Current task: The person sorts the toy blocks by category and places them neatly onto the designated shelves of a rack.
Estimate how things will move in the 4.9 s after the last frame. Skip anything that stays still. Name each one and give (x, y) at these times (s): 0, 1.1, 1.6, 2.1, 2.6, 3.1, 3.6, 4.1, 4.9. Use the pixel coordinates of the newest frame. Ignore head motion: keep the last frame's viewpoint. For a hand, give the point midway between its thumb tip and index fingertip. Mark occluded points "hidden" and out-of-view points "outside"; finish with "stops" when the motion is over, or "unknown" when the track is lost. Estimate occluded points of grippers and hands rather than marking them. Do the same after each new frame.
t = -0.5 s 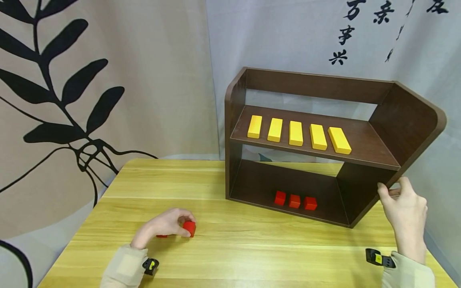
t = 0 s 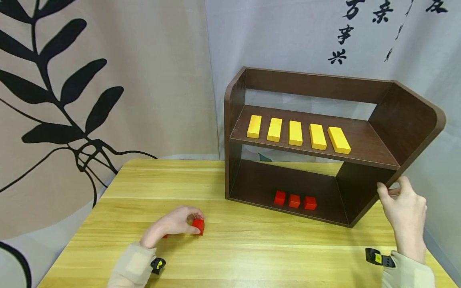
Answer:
red cube block: (198, 226) (237, 208) (253, 202) (262, 200) (263, 200) (264, 200) (266, 196) stops
left hand: (198, 226) (236, 209) (252, 202) (262, 200) (262, 199) (260, 206) (260, 210) (262, 209) (251, 208)

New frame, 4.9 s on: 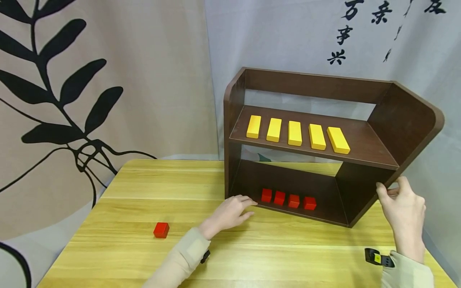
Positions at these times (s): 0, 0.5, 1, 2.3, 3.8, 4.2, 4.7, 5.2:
red cube block: (161, 230) (161, 230) (161, 230) (166, 227) (221, 205) (237, 202) (245, 201) (249, 200)
left hand: (251, 208) (216, 208) (183, 214) (168, 228) (222, 205) (238, 203) (245, 201) (249, 200)

